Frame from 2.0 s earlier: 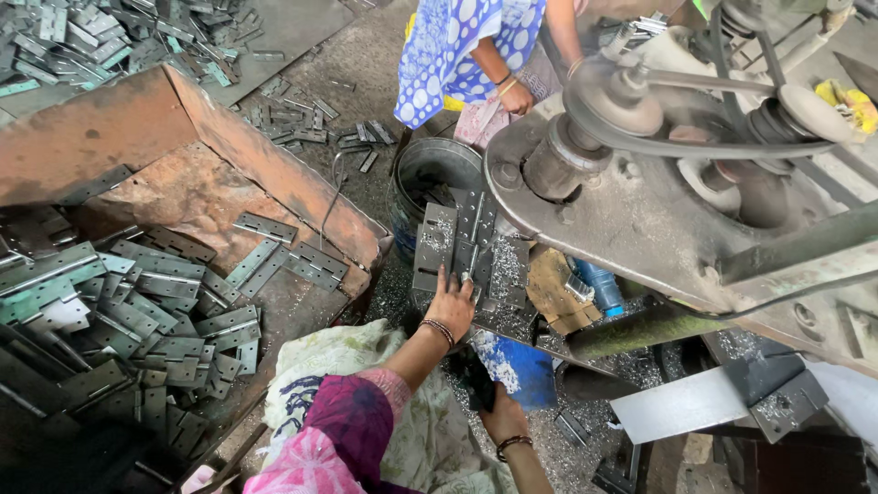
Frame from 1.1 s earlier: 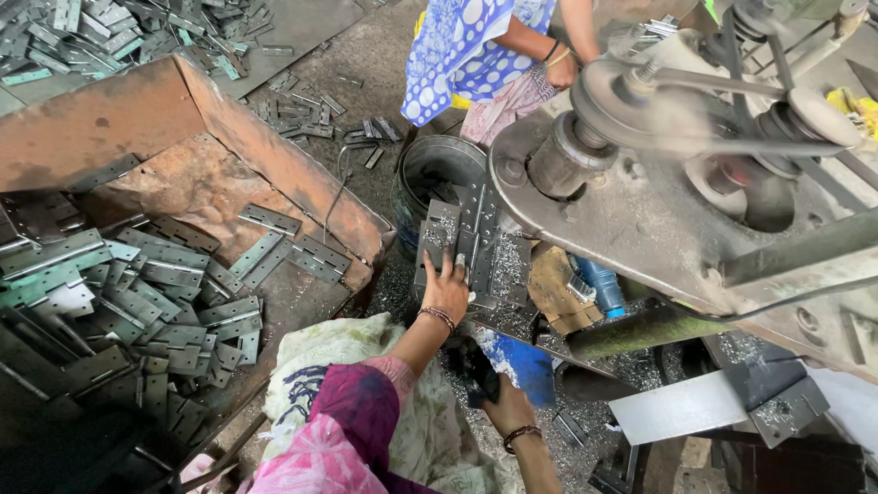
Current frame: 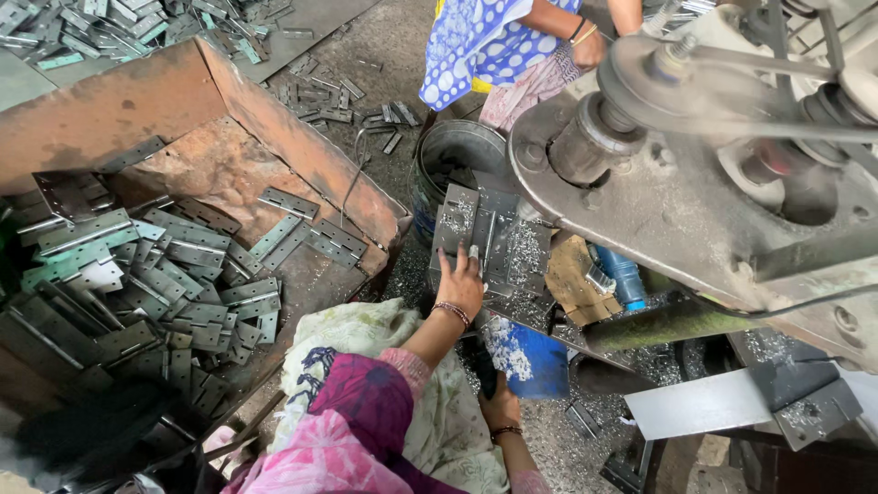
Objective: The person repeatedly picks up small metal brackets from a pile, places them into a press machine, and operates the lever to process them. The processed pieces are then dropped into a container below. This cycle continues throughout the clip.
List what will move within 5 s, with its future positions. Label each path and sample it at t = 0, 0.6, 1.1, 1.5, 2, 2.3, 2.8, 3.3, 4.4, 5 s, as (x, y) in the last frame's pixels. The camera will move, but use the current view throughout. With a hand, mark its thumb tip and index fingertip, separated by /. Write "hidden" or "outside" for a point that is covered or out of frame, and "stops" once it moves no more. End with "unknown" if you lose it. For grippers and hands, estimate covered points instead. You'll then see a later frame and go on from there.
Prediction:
black press lever handle: (480, 368) (481, 367) (485, 361) (478, 364) (490, 360) (488, 359) (501, 375) (501, 375) (485, 360) (480, 359)
steel hinge bracket: (490, 236) (493, 230) (496, 213) (498, 212) (488, 260) (485, 270) (499, 294) (494, 277) (487, 257) (485, 248)
left hand: (478, 290)/(473, 278) (475, 269)/(474, 251) (479, 251)/(478, 239) (478, 250)/(476, 237) (466, 307)/(464, 296) (468, 304)/(468, 290) (472, 288)/(477, 282) (471, 284)/(468, 270) (476, 295)/(473, 280) (471, 282)/(469, 266)
right hand: (482, 389)/(502, 368) (475, 386)/(495, 363) (492, 391)/(509, 367) (479, 389)/(499, 366) (494, 388)/(510, 372) (491, 389)/(507, 371) (511, 335)/(527, 314) (502, 312)/(509, 292) (494, 390)/(510, 372) (489, 387)/(504, 366)

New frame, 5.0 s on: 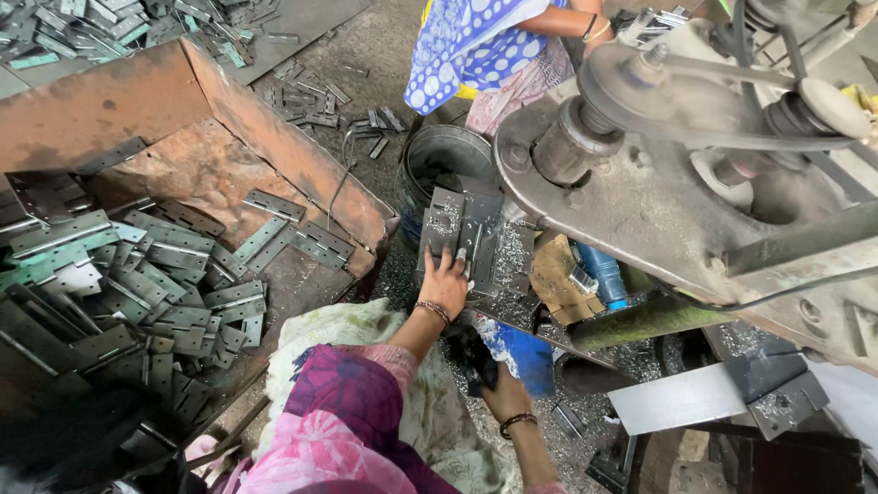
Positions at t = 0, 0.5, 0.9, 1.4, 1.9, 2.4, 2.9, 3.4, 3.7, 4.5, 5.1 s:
black press lever handle: (473, 360) (470, 363) (475, 367) (476, 362) (475, 375) (490, 367) (498, 368) (491, 366) (482, 363) (479, 358) (470, 365)
steel hinge bracket: (476, 250) (475, 240) (482, 231) (486, 227) (490, 219) (482, 213) stops
steel hinge bracket: (322, 246) (322, 246) (322, 246) (322, 246) (322, 246) (322, 246) (338, 252) (327, 254) (380, 234) (482, 264) (475, 254)
left hand: (463, 284)/(460, 268) (465, 289)/(463, 270) (471, 276)/(468, 260) (465, 273)/(461, 261) (469, 265)/(469, 244) (331, 269)/(318, 256) (346, 261)/(331, 245) (324, 258)/(316, 246) (372, 259)/(383, 250) (460, 294)/(458, 282) (465, 293)/(460, 280)
right hand: (483, 388)/(497, 367) (469, 388)/(488, 364) (479, 394)/(496, 368) (488, 392)/(498, 370) (473, 393)/(493, 367) (494, 396)/(510, 375) (491, 383)/(509, 354) (490, 394)/(506, 368) (486, 392)/(500, 375) (484, 387)/(499, 373) (474, 389)/(493, 366)

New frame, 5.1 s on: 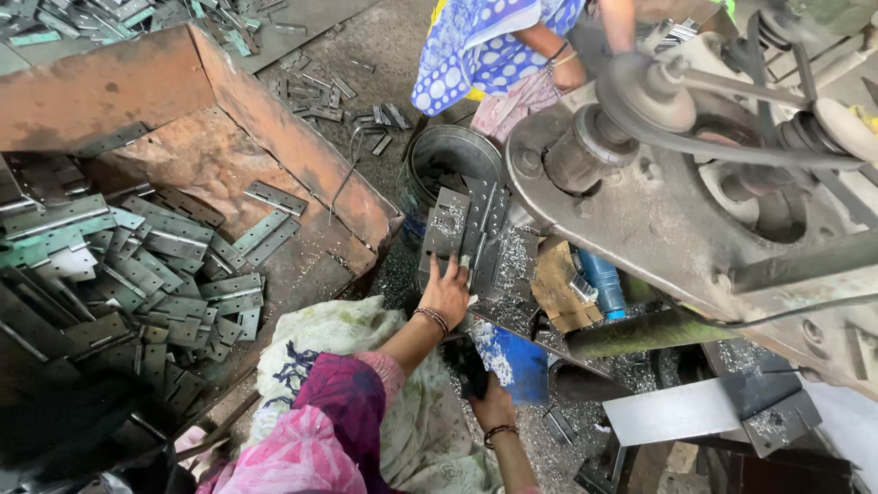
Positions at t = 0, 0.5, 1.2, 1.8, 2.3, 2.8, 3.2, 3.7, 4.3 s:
black press lever handle: (466, 368) (475, 373) (471, 372) (468, 372) (472, 364) (468, 371) (478, 359) (475, 363) (486, 379)
steel hinge bracket: (479, 257) (489, 237) (488, 244) (488, 232) (486, 226) (495, 219) (484, 254) (478, 292) (484, 286)
left hand: (465, 295)/(461, 282) (475, 280)/(470, 268) (474, 287)/(469, 278) (471, 276)/(469, 260) (470, 262)/(466, 252) (471, 254)/(475, 234) (465, 297)/(462, 285) (465, 307)/(470, 294) (451, 274)/(449, 252)
right hand: (468, 392)/(488, 370) (468, 395)/(491, 377) (466, 394)/(485, 373) (469, 391)/(489, 368) (478, 396)/(493, 378) (466, 394)/(486, 371) (481, 391)/(497, 376) (481, 370)/(497, 355) (506, 321)/(514, 307)

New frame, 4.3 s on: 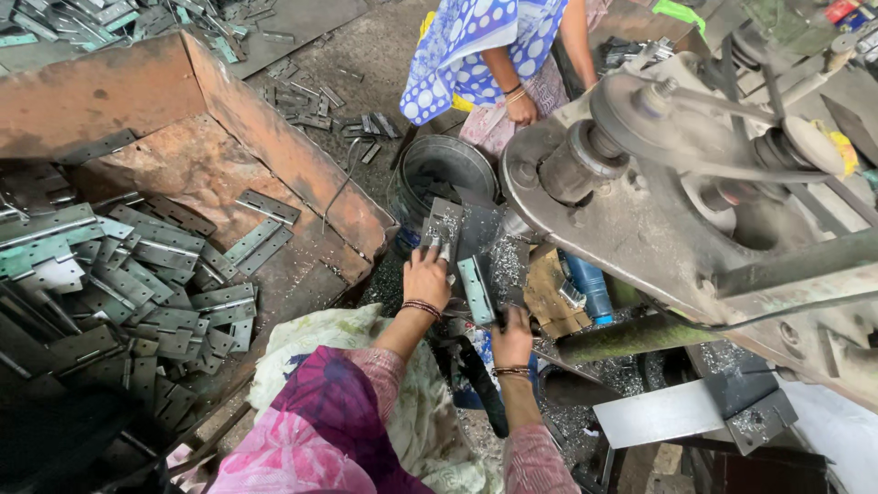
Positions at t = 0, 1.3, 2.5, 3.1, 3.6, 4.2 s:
black press lever handle: (479, 381) (455, 377) (465, 370) (463, 365) (463, 375) (490, 372)
steel hinge bracket: (477, 290) (472, 265) (474, 241) (482, 228) (491, 222) (479, 219)
left hand: (444, 278)/(442, 256) (451, 296)/(455, 281) (455, 287)/(451, 275) (455, 275)/(452, 264) (460, 264)/(460, 247) (287, 266)/(272, 255)
right hand: (497, 324)/(505, 310) (457, 396)/(474, 372) (468, 398)/(482, 375) (468, 396)/(484, 376) (461, 396)/(482, 372) (486, 398)/(503, 372)

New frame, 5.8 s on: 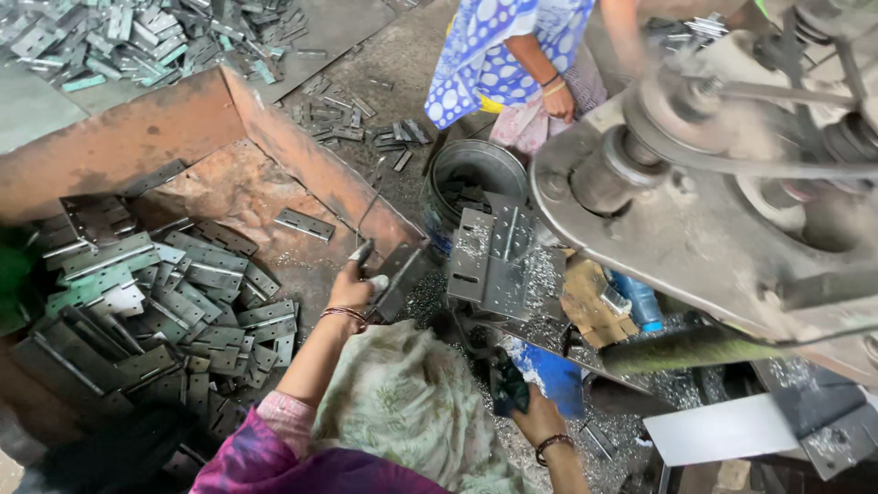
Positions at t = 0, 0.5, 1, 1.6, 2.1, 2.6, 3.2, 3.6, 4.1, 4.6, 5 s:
steel hinge bracket: (395, 279) (517, 301) (516, 287) (514, 277) (514, 254) (511, 257) (515, 255) (516, 247) (515, 235) (518, 234) (515, 282)
left hand: (374, 283)/(372, 264) (483, 315)/(482, 297) (485, 306)/(484, 296) (491, 306)/(488, 290) (496, 295)/(488, 283) (504, 299)/(499, 292) (492, 302)/(485, 288) (491, 295)/(486, 281) (495, 273)/(490, 261) (494, 274)/(488, 259) (484, 320)/(485, 304)
right hand: (512, 412)/(526, 389) (511, 407)/(526, 389) (510, 407)/(525, 388) (503, 407)/(518, 383) (500, 407)/(515, 387) (499, 409)/(517, 383) (507, 407)/(521, 385) (489, 406)/(507, 384) (502, 412)/(518, 388) (499, 410)/(517, 385) (511, 406)/(523, 387)

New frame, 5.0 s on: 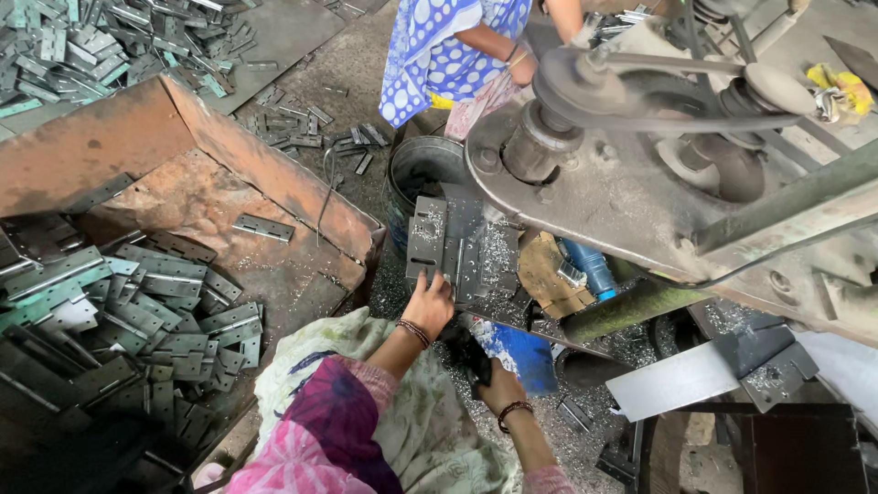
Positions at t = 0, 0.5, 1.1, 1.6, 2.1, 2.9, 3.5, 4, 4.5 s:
black press lever handle: (471, 357) (467, 362) (469, 362) (468, 362) (482, 378) (482, 378) (461, 376) stops
steel hinge bracket: (460, 263) (457, 276) (461, 272) (462, 271) (479, 303) (460, 283) (458, 269) (458, 264) (458, 260)
left hand: (445, 309)/(444, 294) (446, 291)/(448, 278) (447, 287)/(437, 282) (446, 305)/(447, 295) (457, 289)/(458, 284) (440, 299)/(435, 282) stops
right hand: (478, 390)/(489, 371) (476, 391)/(488, 372) (477, 389)/(488, 369) (479, 392)/(490, 373) (487, 351)/(496, 337) (475, 320)/(480, 306) (467, 403)/(484, 374) (474, 399)/(488, 376) (470, 396)/(485, 375)

